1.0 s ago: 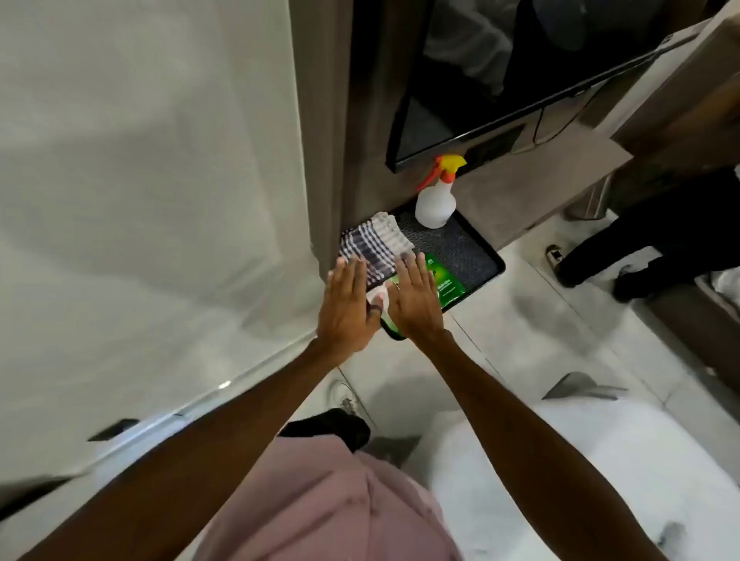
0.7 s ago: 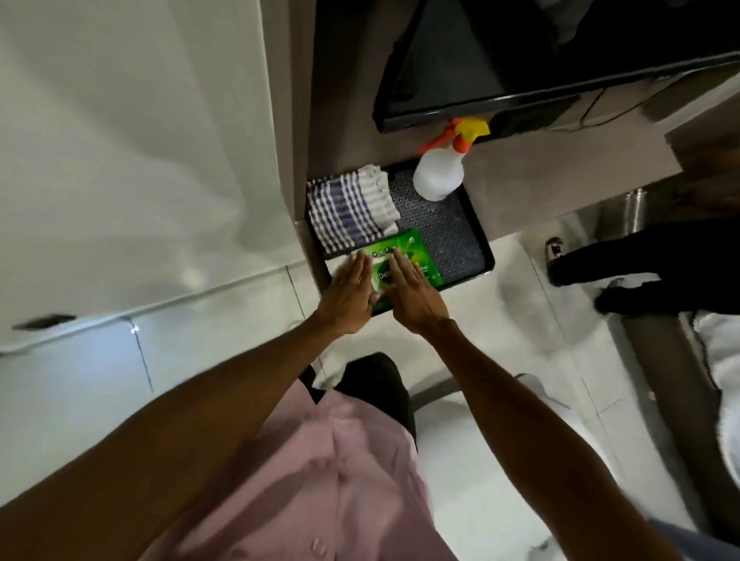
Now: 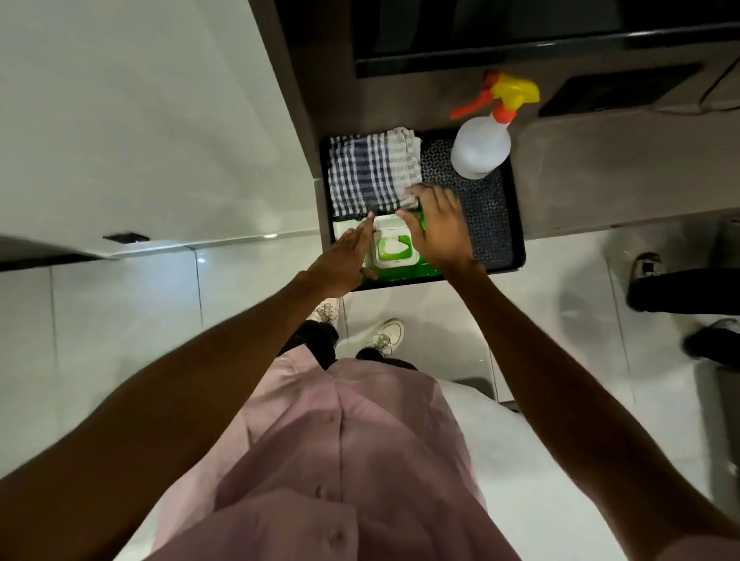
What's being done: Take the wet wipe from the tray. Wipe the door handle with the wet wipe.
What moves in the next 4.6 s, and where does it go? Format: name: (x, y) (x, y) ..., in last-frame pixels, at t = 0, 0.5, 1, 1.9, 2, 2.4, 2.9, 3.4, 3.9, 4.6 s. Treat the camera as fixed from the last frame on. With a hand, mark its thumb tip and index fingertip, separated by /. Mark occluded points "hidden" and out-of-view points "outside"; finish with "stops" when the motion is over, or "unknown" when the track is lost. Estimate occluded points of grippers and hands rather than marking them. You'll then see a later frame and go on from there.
white wet wipe: (394, 245) (395, 246) (427, 229) (256, 215) (177, 212) outside outside outside outside outside
left hand: (374, 276)/(365, 217) (375, 274)/(370, 213) (389, 265)/(385, 224) (246, 224)/(237, 188) (159, 233)/(152, 205) outside outside outside outside outside
right hand: (408, 208)/(413, 197) (396, 251)/(401, 244) (443, 229)/(440, 225) (267, 198)/(263, 195) (175, 200)/(166, 197) outside outside outside outside outside

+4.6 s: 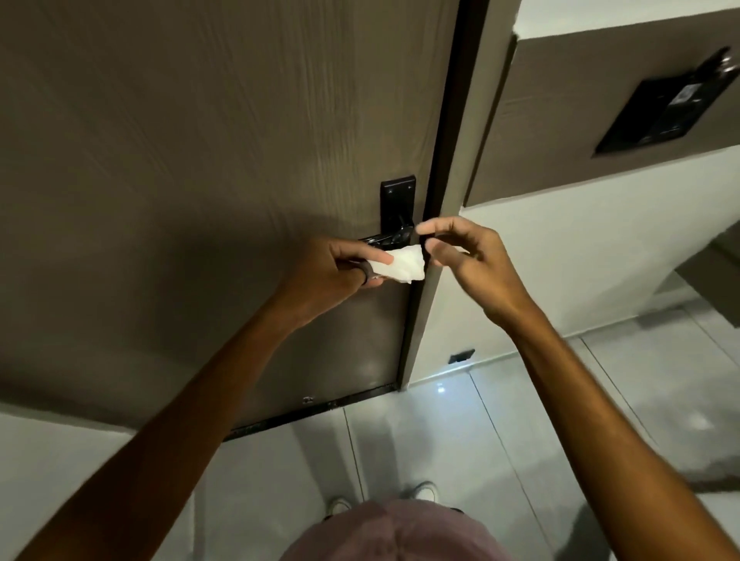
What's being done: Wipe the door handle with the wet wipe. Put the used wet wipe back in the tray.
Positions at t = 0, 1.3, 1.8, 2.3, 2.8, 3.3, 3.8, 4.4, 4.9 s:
white wet wipe: (401, 264) (397, 233) (369, 252) (356, 241) (365, 240) (412, 250) (361, 262) (584, 281) outside
left hand: (363, 273)/(390, 259) (344, 198)/(386, 164) (341, 201)/(380, 168) (343, 201)/(379, 168) (342, 199)/(376, 167) (351, 210)/(385, 179) (337, 194)/(371, 162) (587, 261)/(584, 264) outside
right hand: (431, 242)/(417, 233) (394, 254)/(401, 236) (377, 256)/(385, 246) (349, 266)/(355, 239) (365, 262)/(368, 241) (409, 261)/(421, 254) (366, 280)/(367, 265) (624, 271)/(580, 274) outside

